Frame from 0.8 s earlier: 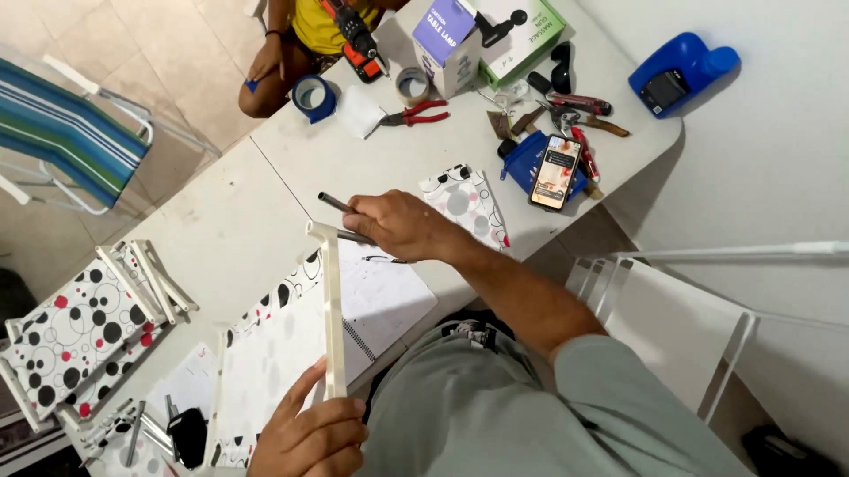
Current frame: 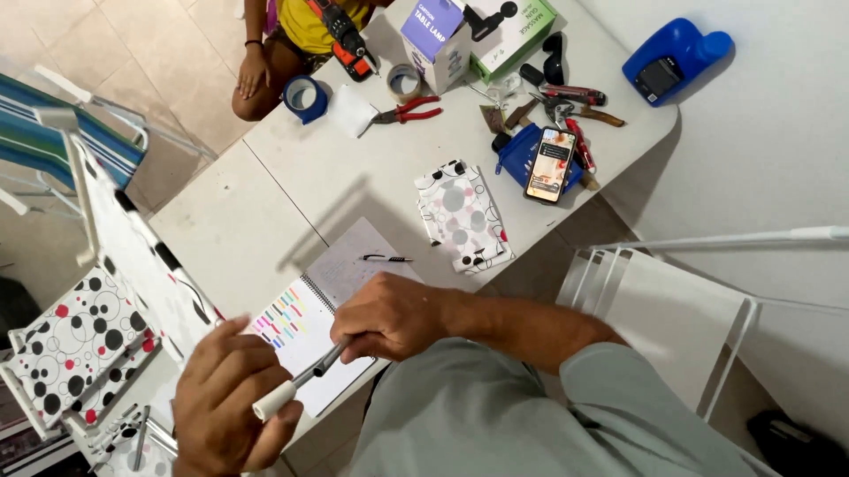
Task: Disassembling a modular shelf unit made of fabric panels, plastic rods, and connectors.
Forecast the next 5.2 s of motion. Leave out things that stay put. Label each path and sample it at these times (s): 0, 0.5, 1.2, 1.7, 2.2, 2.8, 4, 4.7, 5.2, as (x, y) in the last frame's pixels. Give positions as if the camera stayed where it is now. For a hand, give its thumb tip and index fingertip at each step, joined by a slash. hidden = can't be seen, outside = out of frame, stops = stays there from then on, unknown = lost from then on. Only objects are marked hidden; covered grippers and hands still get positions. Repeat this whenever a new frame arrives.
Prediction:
dotted fabric shelf panel with white plastic ends: (143, 258) (203, 324) (155, 339) (146, 325) (147, 349) (118, 462) outside outside (235, 317)
bunch of short metal rods: (325, 360) (341, 385) (329, 391) (315, 380) (387, 267) (462, 257) (181, 408) hidden hidden
left hand: (292, 406)/(285, 379) (328, 421)/(302, 413) (303, 431)/(281, 423) (268, 415)/(264, 411) outside/(54, 417) outside outside outside (230, 399)/(239, 371)
right hand: (343, 358)/(348, 344) (356, 391)/(374, 383) (341, 402)/(356, 383) (334, 379)/(329, 371) (398, 279)/(403, 271) (458, 262)/(454, 259) (176, 408)/(176, 404) (273, 350)/(269, 358) (299, 325)/(304, 320)

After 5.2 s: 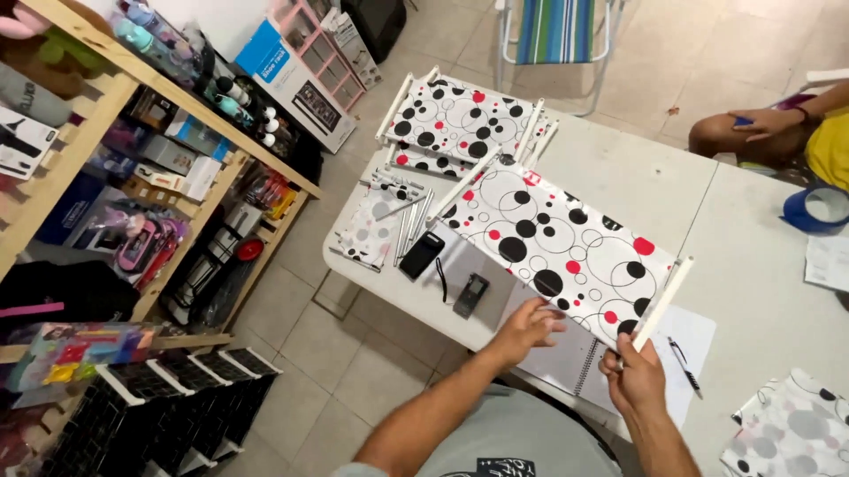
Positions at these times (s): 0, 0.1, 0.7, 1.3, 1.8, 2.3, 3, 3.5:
dotted fabric shelf panel with white plastic ends: (557, 252) (539, 241) (468, 117) (459, 122) stops
black smartphone: outside outside outside outside outside outside outside (779, 421)
left hand: (553, 320)/(555, 301) (547, 299)/(547, 296) (470, 154)/(470, 160) (522, 358)/(523, 356) (545, 327)/(541, 325) (609, 385)/(594, 378) (645, 399)/(631, 392) (728, 366)/(733, 368)
right hand: (619, 336)/(629, 340) (594, 330)/(604, 332) (569, 371)/(564, 368) (602, 406)/(601, 406) (768, 456)/outside outside outside outside/(750, 459)

